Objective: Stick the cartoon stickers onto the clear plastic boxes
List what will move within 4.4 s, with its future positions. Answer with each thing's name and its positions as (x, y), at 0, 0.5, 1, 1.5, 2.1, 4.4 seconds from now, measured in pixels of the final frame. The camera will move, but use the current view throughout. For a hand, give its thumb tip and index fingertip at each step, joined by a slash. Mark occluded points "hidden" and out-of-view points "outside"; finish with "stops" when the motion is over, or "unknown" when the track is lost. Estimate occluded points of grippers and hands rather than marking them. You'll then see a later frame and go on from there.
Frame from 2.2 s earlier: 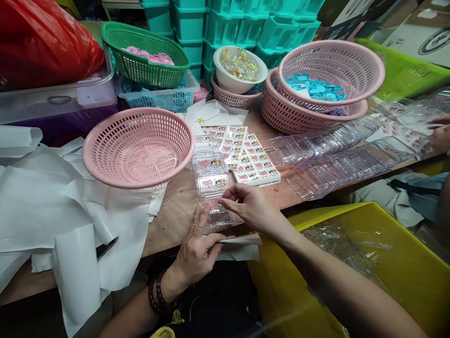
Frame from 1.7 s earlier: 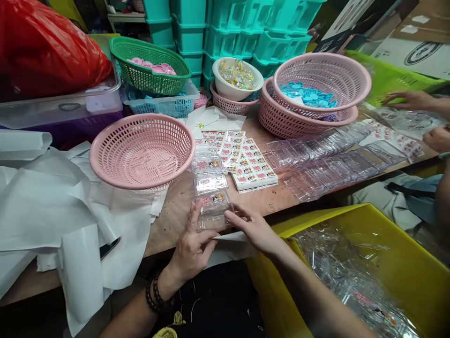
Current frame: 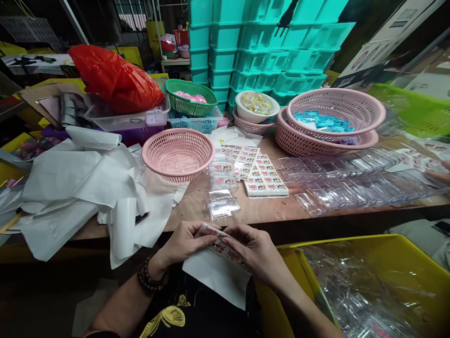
nearly empty white sticker sheet: (218, 267) (223, 261) (227, 249) (230, 236) (227, 239) (237, 208)
left hand: (218, 239)/(219, 233) (222, 248)/(220, 249) (219, 238)/(219, 243) (216, 237)/(217, 238) (215, 238)/(216, 239) (223, 186)/(214, 168)
right hand: (222, 234)/(222, 239) (235, 247)/(226, 250) (248, 220)/(243, 222) (222, 196)/(232, 203) (222, 197)/(232, 204) (244, 167)/(251, 184)

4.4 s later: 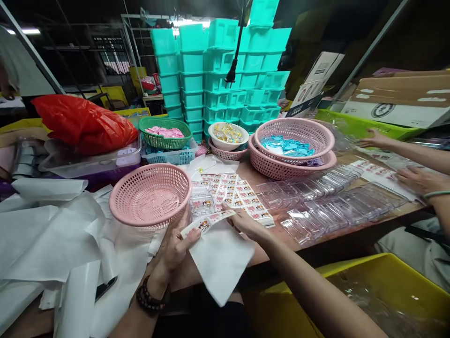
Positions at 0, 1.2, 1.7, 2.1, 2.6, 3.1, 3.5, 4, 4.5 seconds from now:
nearly empty white sticker sheet: (218, 253) hidden (158, 236) (171, 243) (190, 311) outside (195, 336) (207, 295) (207, 291)
row of clear plastic boxes: (202, 200) (200, 216) (200, 216) (205, 208) (207, 227) stops
cartoon sticker: hidden hidden hidden hidden (198, 266) (206, 282) (212, 296) (206, 240) (202, 234)
right hand: (220, 203)/(230, 220) (210, 210)/(204, 205) (196, 225)/(201, 199) (191, 239)/(194, 215) (196, 259)/(196, 243) (205, 286)/(212, 282) (231, 291)/(220, 299) (210, 236)/(219, 236) (203, 232)/(212, 234)

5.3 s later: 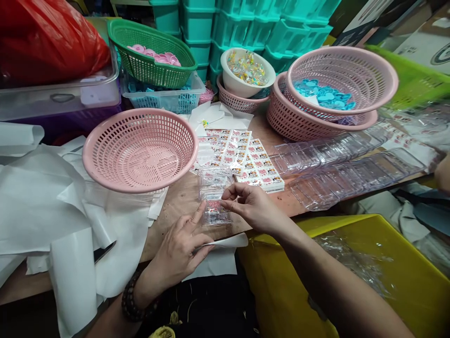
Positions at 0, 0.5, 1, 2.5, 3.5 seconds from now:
nearly empty white sticker sheet: (218, 255) (214, 258) (210, 287) hidden hidden
left hand: (208, 244)/(211, 245) (207, 243)/(211, 245) (210, 257)/(210, 246) (197, 230)/(186, 199) (207, 174)/(202, 164)
right hand: (215, 200)/(225, 202) (233, 197)/(237, 194) (226, 260)/(226, 257) (225, 173)/(233, 178) (218, 171)/(225, 175)

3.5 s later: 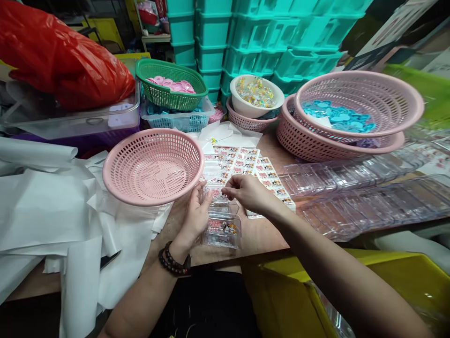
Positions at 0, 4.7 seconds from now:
row of clear plastic boxes: (373, 207) (230, 189)
left hand: (211, 191)/(206, 181) (225, 231)/(223, 231)
right hand: (222, 189)/(228, 194) (244, 135)/(249, 133)

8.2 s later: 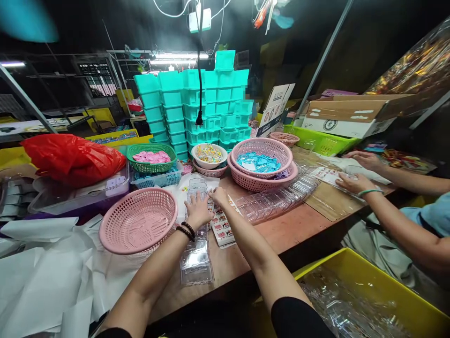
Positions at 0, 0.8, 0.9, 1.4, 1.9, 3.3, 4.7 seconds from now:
full cartoon sticker sheet: (222, 222) (219, 194) (220, 199) (189, 285) (161, 323) (168, 300) (174, 205)
left hand: (212, 214)/(208, 197) (214, 190)/(200, 182) (213, 180)/(205, 178) (185, 247)/(174, 219) (166, 268)/(172, 265) (174, 269)/(176, 278) (192, 188)/(198, 179)
right hand: (209, 193)/(213, 194) (235, 168)/(233, 174) (235, 168)/(235, 173) (199, 239)/(202, 239) (169, 266)/(177, 265) (182, 276)/(173, 275) (198, 177)/(204, 181)

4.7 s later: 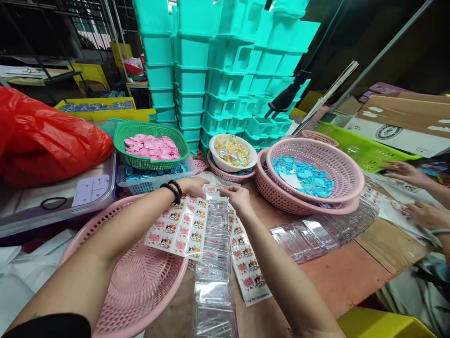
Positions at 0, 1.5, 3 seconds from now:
full cartoon sticker sheet: (179, 226) (188, 221) outside
left hand: (205, 200)/(211, 184) (213, 184)/(210, 179) outside
right hand: (216, 186)/(222, 191) (228, 186)/(234, 186) outside

